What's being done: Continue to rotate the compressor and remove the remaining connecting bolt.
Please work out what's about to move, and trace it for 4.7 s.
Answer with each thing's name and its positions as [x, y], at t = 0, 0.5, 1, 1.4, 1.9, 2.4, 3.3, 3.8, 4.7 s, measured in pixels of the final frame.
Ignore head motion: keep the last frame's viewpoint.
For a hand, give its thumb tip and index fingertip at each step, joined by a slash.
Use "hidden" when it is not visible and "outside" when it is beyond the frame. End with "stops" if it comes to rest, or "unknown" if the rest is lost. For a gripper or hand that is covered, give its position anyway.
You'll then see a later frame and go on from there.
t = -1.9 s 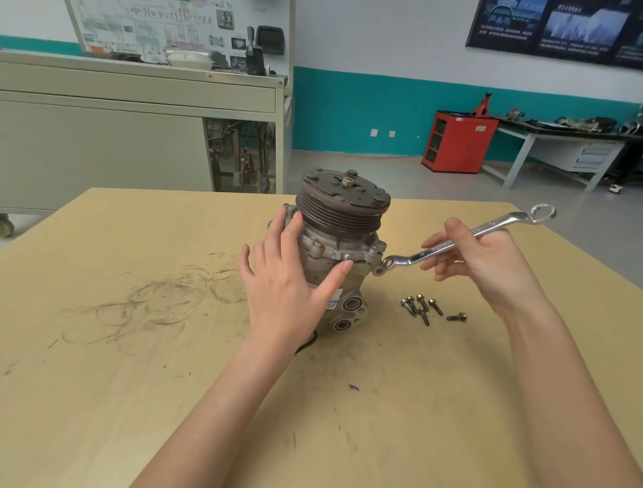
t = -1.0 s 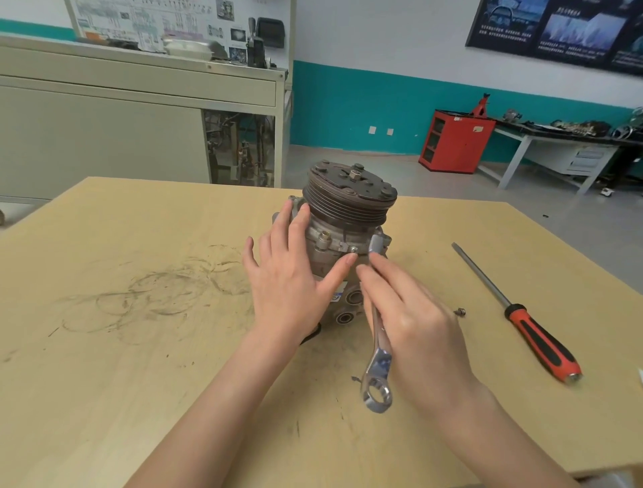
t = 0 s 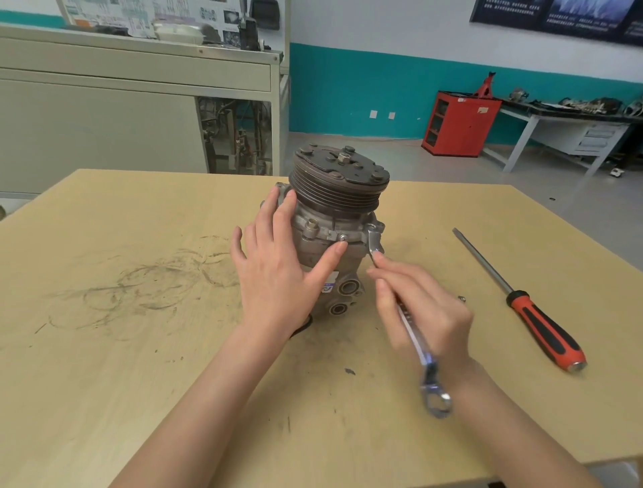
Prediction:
silver offset ring wrench: [407, 320] [405, 240] [477, 222] [370, 302] [356, 309] [413, 241] [374, 294] [364, 304] [445, 287]
left hand: [340, 236]/[290, 194] [342, 236]/[291, 193] [341, 236]/[290, 192] [342, 237]/[291, 191] [343, 239]/[292, 191] [340, 238]/[291, 191] [339, 239]/[294, 191] [341, 237]/[294, 192] [341, 240]/[279, 184]
right hand: [388, 269]/[375, 265] [408, 243]/[393, 228] [451, 206]/[426, 207] [343, 259]/[365, 259] [334, 270]/[358, 274] [409, 242]/[398, 233] [355, 241]/[372, 270] [360, 253]/[367, 276] [409, 264]/[392, 255]

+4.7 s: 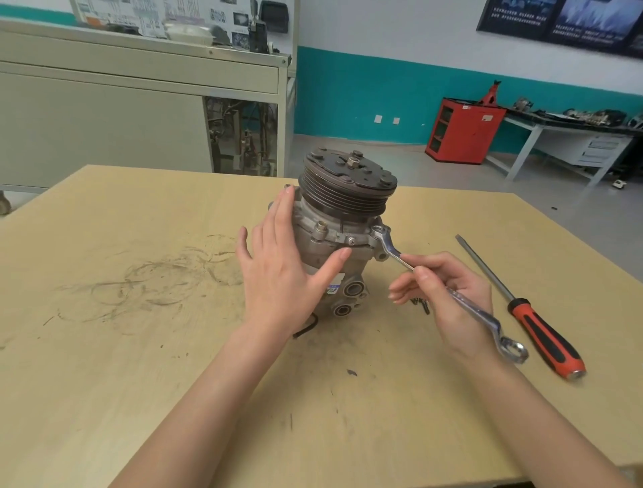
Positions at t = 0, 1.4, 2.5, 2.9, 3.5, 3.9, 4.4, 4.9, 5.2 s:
silver offset ring wrench: [448, 292] [361, 304] [444, 298] [413, 241] [445, 234] [396, 284] [331, 284] [386, 314] [443, 268]
left hand: [347, 242]/[288, 186] [345, 245]/[289, 191] [343, 243]/[287, 190] [342, 242]/[287, 191] [343, 243]/[288, 191] [345, 243]/[288, 193] [327, 247]/[288, 190] [343, 242]/[290, 192] [342, 243]/[291, 192]
right hand: [414, 268]/[397, 259] [357, 252]/[376, 280] [409, 270]/[395, 259] [412, 235]/[397, 233] [443, 211]/[423, 221] [382, 223]/[401, 262] [333, 252]/[357, 269] [378, 266]/[378, 283] [412, 256]/[407, 248]

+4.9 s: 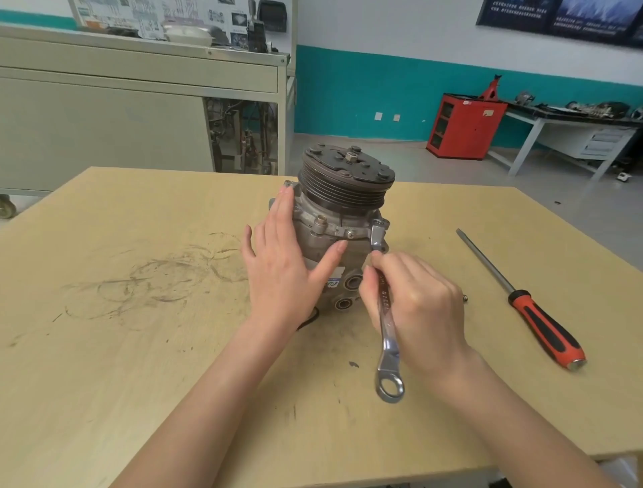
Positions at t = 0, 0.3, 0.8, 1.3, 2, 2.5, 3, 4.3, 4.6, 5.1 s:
silver offset ring wrench: [385, 305] [441, 259] [410, 225] [402, 276] [343, 277] [391, 304] [411, 229] [428, 295] [419, 237] [448, 213]
left hand: [342, 235]/[289, 188] [341, 236]/[290, 188] [338, 236]/[291, 189] [341, 238]/[292, 190] [325, 232]/[294, 193] [342, 239]/[295, 191] [339, 239]/[296, 199] [330, 242]/[298, 192] stops
right hand: [377, 257]/[377, 274] [410, 248]/[406, 240] [404, 206]/[395, 219] [366, 228]/[385, 244] [334, 225]/[365, 255] [379, 258]/[374, 268] [407, 222]/[390, 216] [395, 253]/[381, 257] [416, 234]/[398, 226] [450, 184]/[417, 208]

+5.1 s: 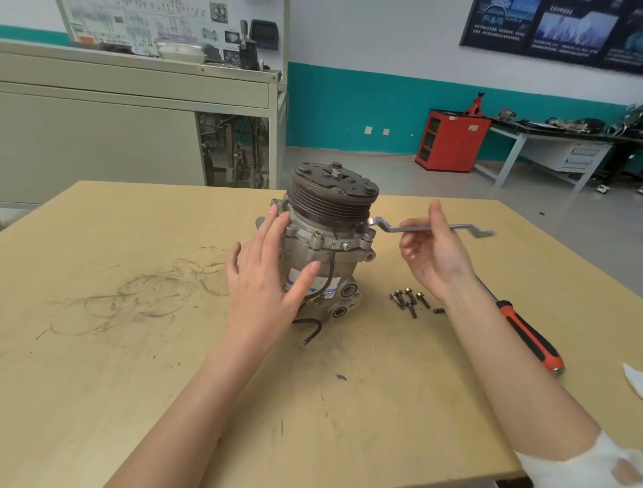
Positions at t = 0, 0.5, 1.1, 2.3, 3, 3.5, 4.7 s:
silver offset ring wrench: [430, 228] [360, 292] [368, 304] [398, 241] [439, 255] [336, 301] [432, 213]
right hand: [432, 200]/[401, 224] [328, 253]/[371, 270] [349, 243]/[373, 275] [395, 232]/[383, 233] [391, 221]/[387, 243] [343, 252]/[353, 279] [400, 229]/[389, 229]

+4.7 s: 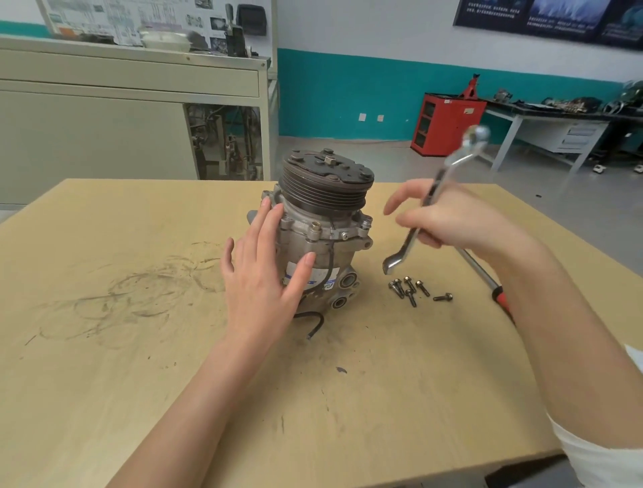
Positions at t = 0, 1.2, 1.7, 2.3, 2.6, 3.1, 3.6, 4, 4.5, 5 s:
silver offset ring wrench: [430, 198] [354, 279] [341, 285] [384, 296] [429, 259] [388, 219] [412, 235] [461, 237] [355, 283] [424, 280]
right hand: [397, 216]/[385, 217] [329, 234]/[368, 261] [317, 242]/[354, 260] [366, 252]/[363, 260] [398, 246]/[390, 240] [379, 199]/[379, 213] [408, 230]/[395, 227] [426, 212]/[405, 217] [325, 252]/[363, 256] [400, 251]/[386, 242]

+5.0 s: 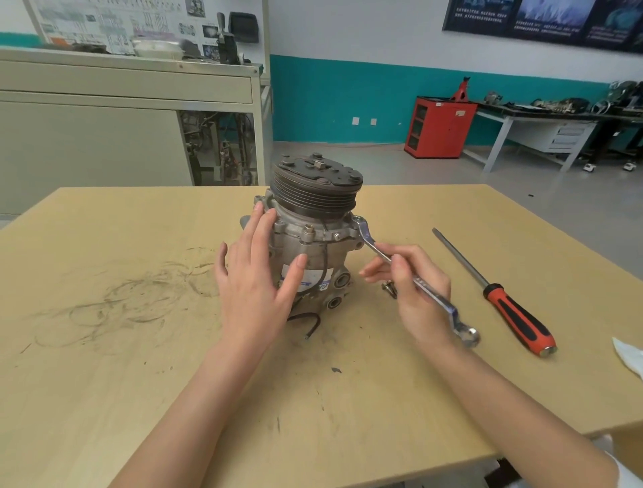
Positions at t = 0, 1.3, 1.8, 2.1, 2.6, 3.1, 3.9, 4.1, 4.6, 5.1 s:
silver offset ring wrench: [413, 279] [389, 196] [394, 192] [423, 169] [450, 203] [428, 216] [440, 218] [405, 199] [374, 181] [404, 183]
left hand: [300, 250]/[272, 207] [304, 246]/[277, 212] [305, 249]/[280, 216] stops
right hand: [390, 251]/[376, 243] [362, 211]/[364, 205] [363, 208]/[356, 207] [391, 168]/[381, 190] [418, 177]/[398, 198] [395, 187]/[387, 215] [410, 205]/[396, 205] [395, 190]/[395, 190] [371, 165]/[366, 175] [371, 178]/[377, 190]

